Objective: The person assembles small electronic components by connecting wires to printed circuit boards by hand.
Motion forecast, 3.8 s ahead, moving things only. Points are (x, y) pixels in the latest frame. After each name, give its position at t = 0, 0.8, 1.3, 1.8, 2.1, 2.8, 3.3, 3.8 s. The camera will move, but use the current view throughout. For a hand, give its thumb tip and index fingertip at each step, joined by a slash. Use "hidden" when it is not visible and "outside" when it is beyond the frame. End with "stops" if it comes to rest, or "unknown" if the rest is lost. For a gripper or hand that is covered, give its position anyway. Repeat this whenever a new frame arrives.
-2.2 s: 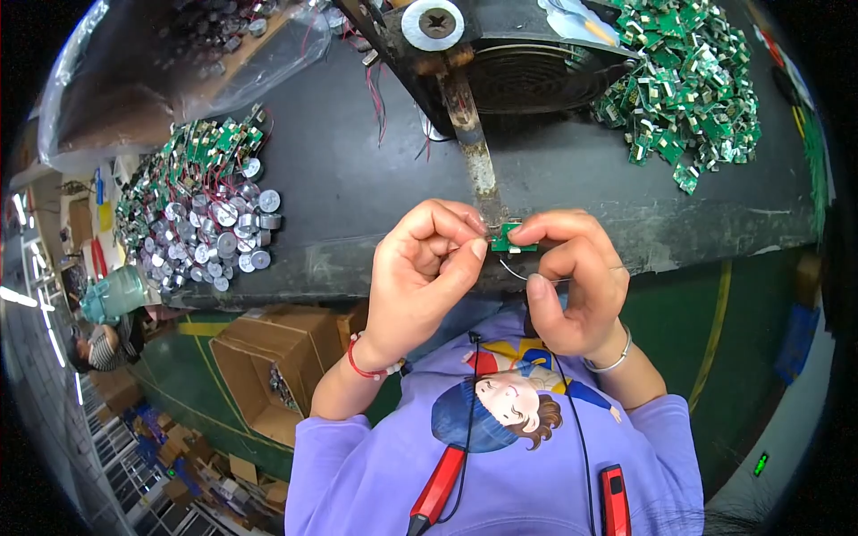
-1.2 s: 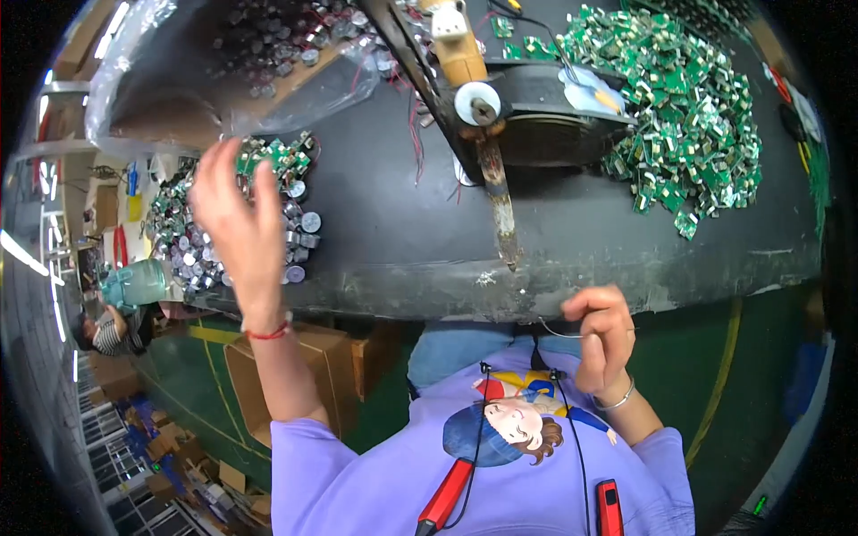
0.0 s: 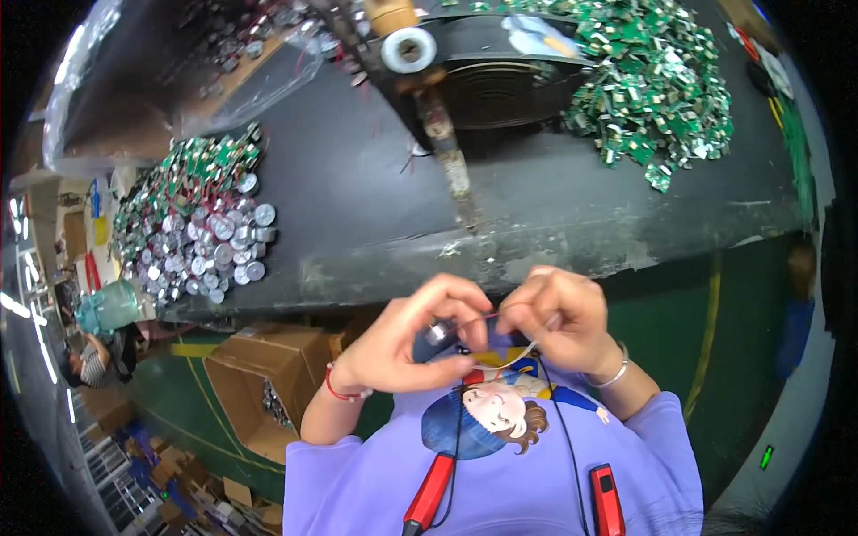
thin silver solder wire: (517, 356) (605, 216) (502, 311) (502, 267) (504, 253) (502, 266) (503, 272) (503, 261)
small green circuit board: hidden (605, 191) (487, 252) (488, 240) (490, 233) (487, 241) stops
round silver component with wires: (440, 332) (367, 248) hidden hidden hidden hidden hidden hidden
left hand: (469, 351)/(469, 311) (436, 262)/(434, 257) (459, 265)/(457, 257) (462, 251)/(454, 247) (463, 249)/(454, 243) (465, 258)/(459, 251) stops
right hand: (508, 312)/(545, 324) (607, 207)/(623, 220) (507, 269)/(541, 290) (518, 261)/(529, 263) (520, 247)/(530, 253) (518, 259)/(535, 265) (522, 260)/(541, 265) (517, 256)/(533, 263)

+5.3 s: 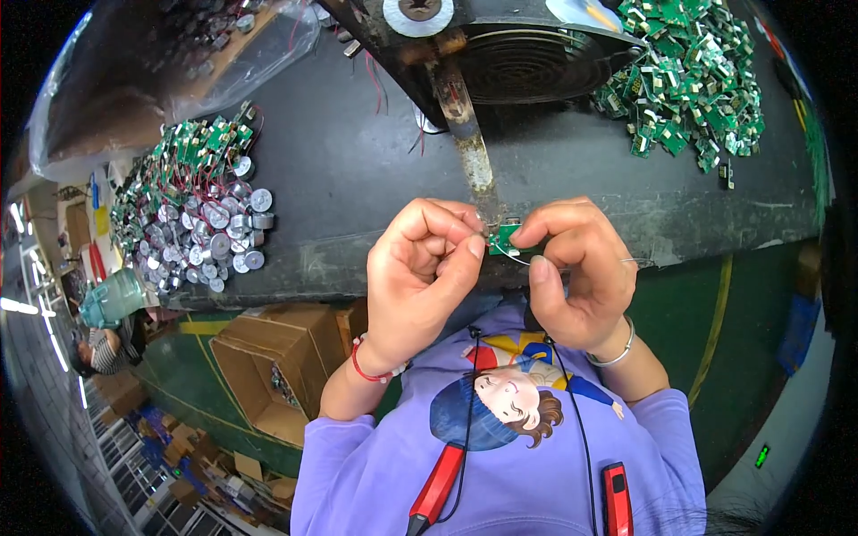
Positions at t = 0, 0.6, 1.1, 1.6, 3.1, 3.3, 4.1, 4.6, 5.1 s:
thin silver solder wire: (515, 259) (521, 282) (595, 363) (551, 374) (389, 363) (410, 356) (514, 315) (511, 322) (507, 328)
left hand: (475, 245)/(466, 239) (191, 224)/(157, 212) (559, 395)/(564, 384) (406, 487)/(396, 482) (309, 416)/(324, 401) (412, 420)/(421, 409) (478, 309)/(477, 310) (353, 52)/(343, 43) (468, 353)/(470, 332)
right hand: (533, 257)/(551, 268) (545, 291)/(547, 285) (639, 322)/(628, 319) (700, 249)/(692, 244) (737, 311)/(739, 305) (730, 332)/(729, 294) (535, 316)/(535, 313) (780, 263)/(768, 256) (500, 332)/(529, 328)

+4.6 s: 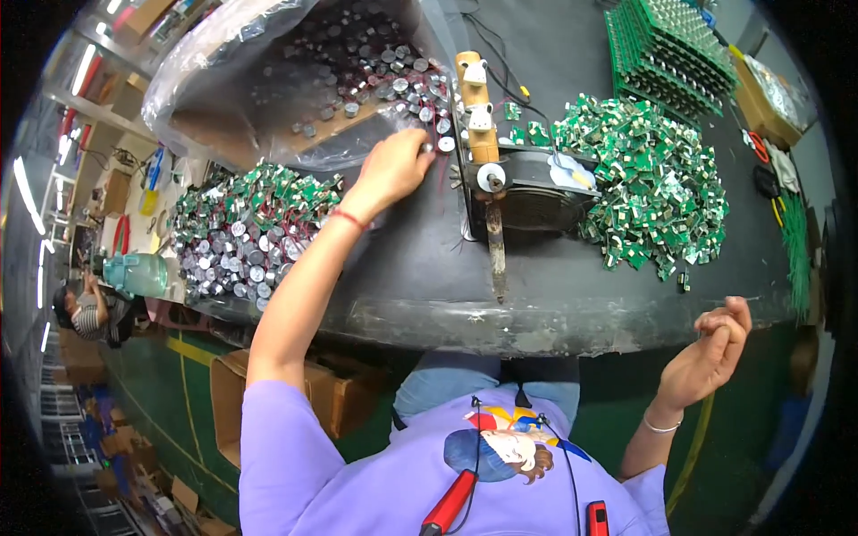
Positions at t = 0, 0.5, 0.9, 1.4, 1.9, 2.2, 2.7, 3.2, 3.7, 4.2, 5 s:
thin silver solder wire: (504, 375) (500, 380) (533, 354) (569, 322) (600, 291) (586, 295) (558, 304) (525, 314) (522, 314) (540, 321) (540, 357)
small green circuit board: hidden hidden hidden hidden (595, 283) (596, 310) (511, 319) (519, 305) (516, 307) (500, 317) hidden
round silver component with wires: hidden (467, 382) (474, 378) (438, 335) (405, 293) (413, 296) hidden hidden hidden hidden hidden
left hand: (431, 161)/(425, 151) (469, 391)/(473, 377) (470, 395)/(482, 377) (444, 340)/(444, 339) (464, 316)/(463, 313) (468, 322)/(465, 320) (489, 319)/(486, 316) (494, 309)/(489, 303) (492, 312)/(489, 306) (467, 314)/(462, 311) (465, 306)/(442, 290)
right hand: (721, 330)/(710, 327) (494, 383)/(517, 380) (494, 397)/(526, 394) (600, 315)/(608, 328) (592, 293)/(607, 290) (605, 300)/(609, 301) (525, 334)/(544, 341) (536, 313)/(548, 326) (525, 318)/(541, 329) (554, 327)/(554, 328) (556, 364)/(566, 363)

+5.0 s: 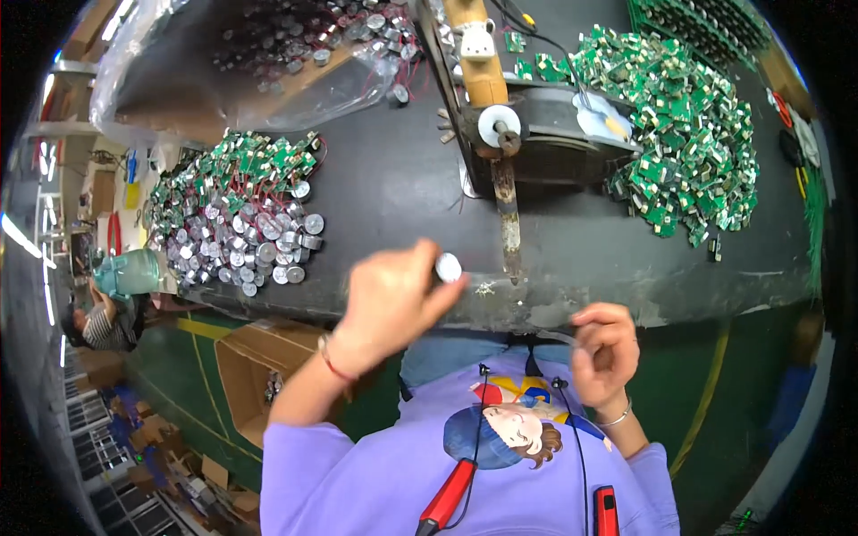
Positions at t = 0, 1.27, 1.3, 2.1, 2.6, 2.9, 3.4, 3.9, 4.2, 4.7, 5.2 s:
thin silver solder wire: (552, 336) (659, 251) (654, 259) (533, 310) (542, 293) (537, 299) (532, 296) (536, 308) (529, 300) (531, 304) (530, 295)
round silver component with wires: (448, 268) (404, 275) (406, 277) hidden hidden hidden hidden hidden hidden hidden hidden
left hand: (464, 279)/(437, 263) (475, 297)/(470, 293) (474, 300)/(469, 297) (505, 304)/(502, 299) (502, 295)/(495, 285) (500, 294)/(494, 287) (500, 299)/(496, 293) (498, 301)/(494, 294) (498, 303)/(494, 296) (499, 298)/(492, 293) (497, 296)/(489, 288)
right hand: (571, 345)/(582, 344) (656, 259)/(662, 258) (652, 266)/(657, 263) (541, 316)/(555, 321) (539, 302)/(552, 310) (535, 304)/(549, 315) (530, 304)/(543, 315) (531, 311)/(546, 321) (527, 309)/(543, 321) (531, 308)/(544, 321) (525, 303)/(540, 315)

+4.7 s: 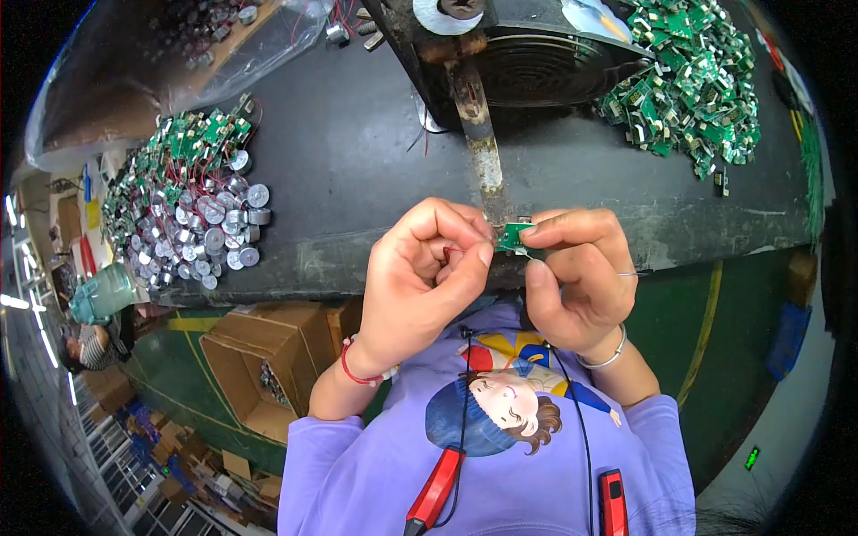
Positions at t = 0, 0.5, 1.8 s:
thin silver solder wire: (527, 256) (524, 245) (543, 283)
left hand: (485, 253)/(477, 247) (483, 250)/(472, 242) (397, 119)/(390, 90)
right hand: (527, 261)/(545, 277) (519, 256)/(539, 270) (549, 302)/(570, 299)

